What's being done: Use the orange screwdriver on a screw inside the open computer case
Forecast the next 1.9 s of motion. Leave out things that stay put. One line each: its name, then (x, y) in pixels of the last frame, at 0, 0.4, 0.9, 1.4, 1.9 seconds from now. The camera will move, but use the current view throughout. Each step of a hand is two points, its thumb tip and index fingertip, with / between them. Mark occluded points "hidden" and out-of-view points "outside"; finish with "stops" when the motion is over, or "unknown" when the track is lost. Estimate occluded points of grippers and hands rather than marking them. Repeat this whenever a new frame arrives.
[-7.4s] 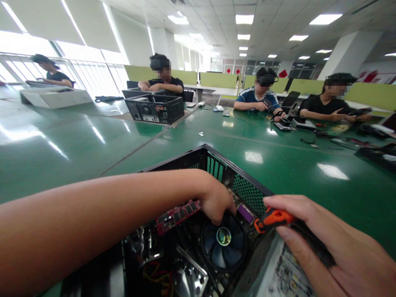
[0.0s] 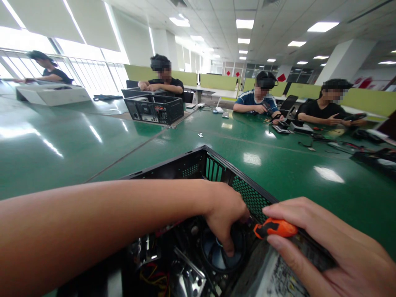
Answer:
orange and black screwdriver: (275, 229) (274, 228) (277, 232) (274, 218) (273, 215)
left hand: (232, 256)/(239, 228) (216, 235)/(239, 230) (231, 227)/(238, 226) (236, 250)/(241, 227) (216, 245)/(241, 229)
right hand: (276, 234)/(266, 218) (278, 239)/(267, 222) (274, 240)/(272, 221) (281, 227)/(271, 208) (285, 225)/(272, 202)

